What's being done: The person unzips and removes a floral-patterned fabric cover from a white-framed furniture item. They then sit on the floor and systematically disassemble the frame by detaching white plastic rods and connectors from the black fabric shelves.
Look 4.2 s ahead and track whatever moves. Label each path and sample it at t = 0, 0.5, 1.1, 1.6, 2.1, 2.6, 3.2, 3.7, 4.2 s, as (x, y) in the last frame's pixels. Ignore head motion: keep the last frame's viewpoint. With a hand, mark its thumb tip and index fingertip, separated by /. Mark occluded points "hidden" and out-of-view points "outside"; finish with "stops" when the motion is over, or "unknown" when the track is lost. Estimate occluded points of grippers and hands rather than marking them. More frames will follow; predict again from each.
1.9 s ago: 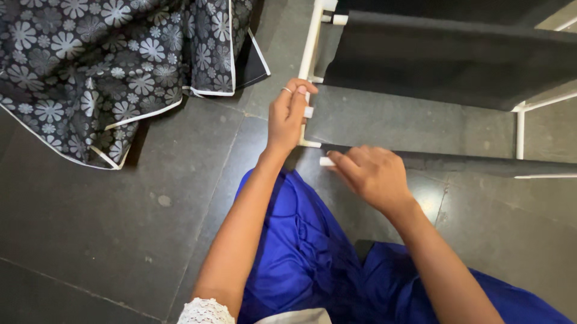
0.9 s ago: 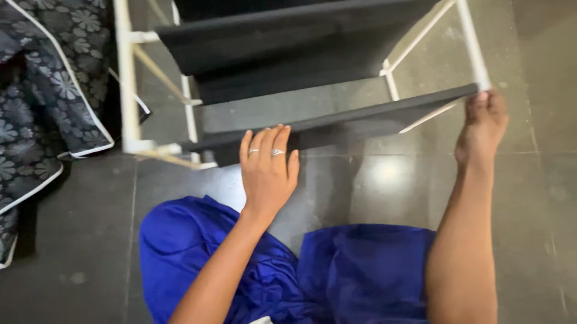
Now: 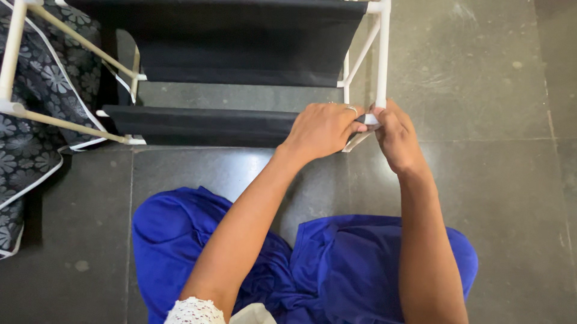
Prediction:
white-framed rack with black fabric shelves: (225, 45) (224, 47) (226, 46) (246, 40) (255, 59) (264, 59) (236, 57) (249, 48) (254, 40)
black fabric shelf sleeve: (239, 128) (237, 129) (236, 128) (231, 146) (248, 162) (253, 159) (275, 166) (280, 153) (301, 144)
long white plastic rod: (243, 145) (243, 145) (243, 145) (249, 145) (249, 153) (243, 153) (252, 148) (263, 139) (283, 133)
long white plastic rod: (234, 115) (246, 120) (236, 116) (224, 152) (251, 189) (250, 196) (266, 196) (279, 182) (298, 170)
short white plastic rod: (74, 127) (74, 127) (78, 129) (91, 128) (87, 136) (94, 135) (102, 133) (126, 122) (142, 113)
short white plastic rod: (361, 139) (358, 143) (363, 137) (393, 131) stops
white plastic corner connector: (134, 140) (134, 140) (134, 140) (134, 140) (134, 140) hidden hidden hidden (159, 131)
white plastic corner connector: (11, 108) (11, 108) (16, 110) (36, 111) (29, 118) (52, 113) (74, 112) (100, 99) (124, 91)
white plastic corner connector: (374, 117) (368, 122) (379, 114) (427, 108) (433, 100) stops
white plastic corner connector: (347, 148) (347, 148) (351, 147) (370, 142) (377, 139) (382, 137) stops
left hand: (365, 128)/(355, 122) (359, 129)/(350, 126) (361, 122)/(356, 113) (320, 148)/(311, 131) (340, 195)/(346, 188) (161, 150)/(139, 146) (129, 140)/(129, 138) (154, 134)/(151, 136) (162, 128)/(163, 129)
right hand: (380, 110)/(367, 112) (374, 105)/(366, 118) (381, 100)/(374, 111) (405, 117)/(406, 108) (343, 158)/(355, 160) (293, 161)/(292, 141) (291, 145)/(295, 137) (291, 143)/(291, 135) (311, 139)/(309, 132)

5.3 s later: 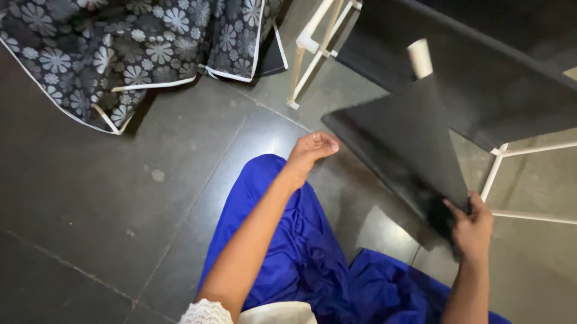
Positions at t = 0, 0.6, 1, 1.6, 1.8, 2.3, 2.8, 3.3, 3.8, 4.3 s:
black fabric shelf sleeve: (410, 157) (371, 151) (279, 129) (174, 166) (102, 133) (248, 135) (473, 281) (463, 217) (446, 122) outside
long white plastic rod: (446, 153) (361, 152) (410, 140) (289, 175) (316, 168) outside outside outside stops
long white plastic rod: (383, 180) (360, 175) (229, 115) (143, 155) (91, 116) (240, 124) (470, 253) (474, 181) (487, 113) outside
left hand: (338, 150)/(335, 142) (387, 153)/(380, 130) (384, 141)/(403, 121) (273, 175)/(279, 171) (251, 153)/(254, 154) (304, 159)/(335, 143) outside outside/(518, 321) (484, 298)/(490, 290) outside
right hand: (446, 203)/(452, 192) (392, 219)/(415, 204) (538, 249)/(559, 225) (472, 210)/(467, 201) (469, 222)/(476, 213) outside outside outside (486, 230)/(503, 211) (471, 256)/(480, 242)

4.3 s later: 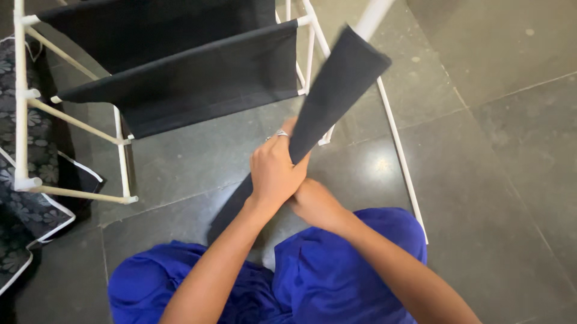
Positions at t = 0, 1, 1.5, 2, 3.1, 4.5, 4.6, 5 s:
white-framed rack with black fabric shelves: (180, 63) (180, 63) (180, 63) (180, 63) (180, 63) (220, 88) (227, 86) (233, 81)
black fabric shelf sleeve: (311, 121) (204, 190) (215, 194) (150, 234) outside outside stops
long white plastic rod: (329, 81) (452, 125) (408, 122) hidden hidden (361, 188) stops
short white plastic rod: (79, 194) (79, 194) (79, 194) (79, 194) (79, 194) (174, 216) (173, 217) (152, 225)
white plastic corner connector: (130, 200) (130, 200) (130, 200) (130, 200) (130, 200) (203, 210) (207, 211) (223, 202)
white plastic corner connector: (27, 184) (27, 184) (27, 184) (27, 184) (27, 184) (152, 210) (152, 177) (152, 177)
left hand: (311, 145)/(295, 113) (233, 176)/(234, 156) (234, 212)/(228, 172) (119, 257)/(111, 244) outside (183, 210)/(178, 199) (181, 210)/(179, 203) (164, 213)/(168, 212)
right hand: (287, 189)/(281, 176) (521, 220)/(519, 218) (426, 197)/(432, 187) (325, 190)/(319, 175) (238, 242)/(238, 224) (212, 204)/(200, 190) (219, 204)/(209, 195) (215, 201)/(213, 200)

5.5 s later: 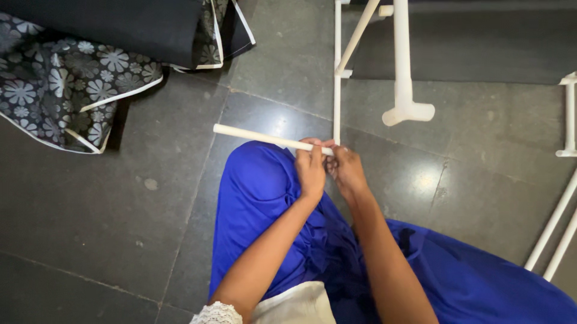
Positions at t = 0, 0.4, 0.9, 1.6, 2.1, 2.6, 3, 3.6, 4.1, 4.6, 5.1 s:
white-framed rack with black fabric shelves: (464, 40) (462, 43) (458, 45) (489, 62) (501, 73) (506, 80) (489, 74) (495, 69) (504, 73) (477, 63) (498, 30)
short white plastic rod: (270, 140) (261, 143) (255, 128) (295, 142) (302, 158) (341, 151) (327, 168) (359, 139) (379, 147) (328, 93) outside
white plastic corner connector: (333, 151) (329, 154) (316, 150) (359, 157) (363, 169) (366, 176) (355, 179) (387, 185) (414, 163) (453, 216) (496, 248)
white plastic corner connector: (408, 112) (408, 112) (408, 112) (408, 112) (408, 112) (408, 112) (408, 112) (408, 112) (409, 159) (452, 213) (523, 239)
left hand: (319, 145)/(320, 143) (296, 138)/(302, 138) (280, 129)/(287, 132) (351, 172)/(347, 171) (350, 170)/(342, 169) (362, 143)/(354, 144) (354, 128)/(353, 136) (368, 78)/(386, 89) (406, 91)/(407, 100) (359, 37)/(357, 45) (568, 147)/(559, 150)
right hand: (336, 147)/(327, 151) (328, 149)/(322, 149) (315, 144)/(318, 146) (355, 148)/(351, 150) (365, 159)/(359, 164) (376, 167)/(360, 157) (351, 179)/(351, 171) (426, 158)/(381, 136) (384, 154)/(393, 156) (428, 212)/(443, 202) (480, 237)/(488, 229)

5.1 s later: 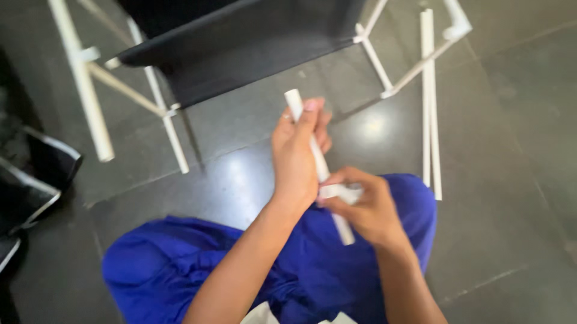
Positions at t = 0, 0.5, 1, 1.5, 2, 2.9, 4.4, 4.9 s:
white-framed rack with black fabric shelves: (252, 45) (252, 45) (252, 45) (252, 45) (218, 27) (186, 39) (194, 47) (188, 41)
short white plastic rod: (319, 167) (476, 116) (457, 118) stops
short white plastic rod: (421, 65) (421, 65) (421, 65) (421, 65) (366, 105) (358, 105) (364, 105) (355, 107)
white plastic corner connector: (352, 193) (465, 127) (461, 131) (468, 121) stops
white plastic corner connector: (333, 191) (459, 123) (459, 110) (485, 99) stops
white plastic corner connector: (457, 30) (457, 30) (457, 30) (457, 30) (380, 81) (331, 65) (455, 88) (474, 126)
white plastic corner connector: (389, 93) (389, 93) (389, 93) (389, 93) (389, 93) (389, 93) (389, 93) (374, 108)
left hand: (308, 105)/(317, 104) (387, 119)/(388, 123) (388, 117)/(386, 122) (390, 124)/(386, 128) (391, 93)/(378, 64) (348, 63)/(341, 50) (315, 73)/(329, 77) (349, 128)/(348, 111)
right hand: (331, 197)/(331, 187) (454, 127)/(461, 123) (479, 111)/(465, 116) (472, 76)/(470, 69) (380, 93)/(372, 85) (375, 81)/(355, 94) (448, 91)/(462, 80) (470, 133)/(476, 122)

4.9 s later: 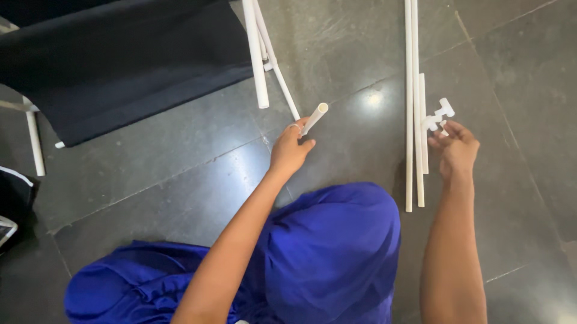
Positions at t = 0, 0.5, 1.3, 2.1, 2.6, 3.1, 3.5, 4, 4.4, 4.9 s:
white-framed rack with black fabric shelves: (135, 59) (129, 66) (120, 77) (121, 79) (121, 85) (133, 82) (110, 78) (111, 71) stops
short white plastic rod: (313, 121) (321, 76) (324, 53) (298, 53) (324, 51) (285, 73) (273, 81) (367, 98) (383, 124) (383, 124)
white plastic corner connector: (309, 139) (315, 140) (310, 144) (312, 143) (316, 140) (318, 146) (321, 177) (373, 151) (403, 136) (431, 122)
left hand: (311, 141)/(309, 122) (323, 118)/(323, 115) (324, 109)/(327, 99) (334, 108)/(318, 105) (326, 108)/(322, 96) (303, 104)/(301, 114) (293, 110)/(295, 117) (347, 152)/(340, 133) (327, 154)/(325, 149) (212, 122)/(233, 114)
right hand: (441, 136)/(447, 123) (326, 145)/(319, 125) (315, 140)/(310, 134) (318, 137)/(311, 133) (323, 134)/(314, 127) (316, 156)/(315, 139) (329, 176)/(328, 162) (356, 114)/(361, 120) (399, 125)/(410, 124) (432, 115)/(437, 103)

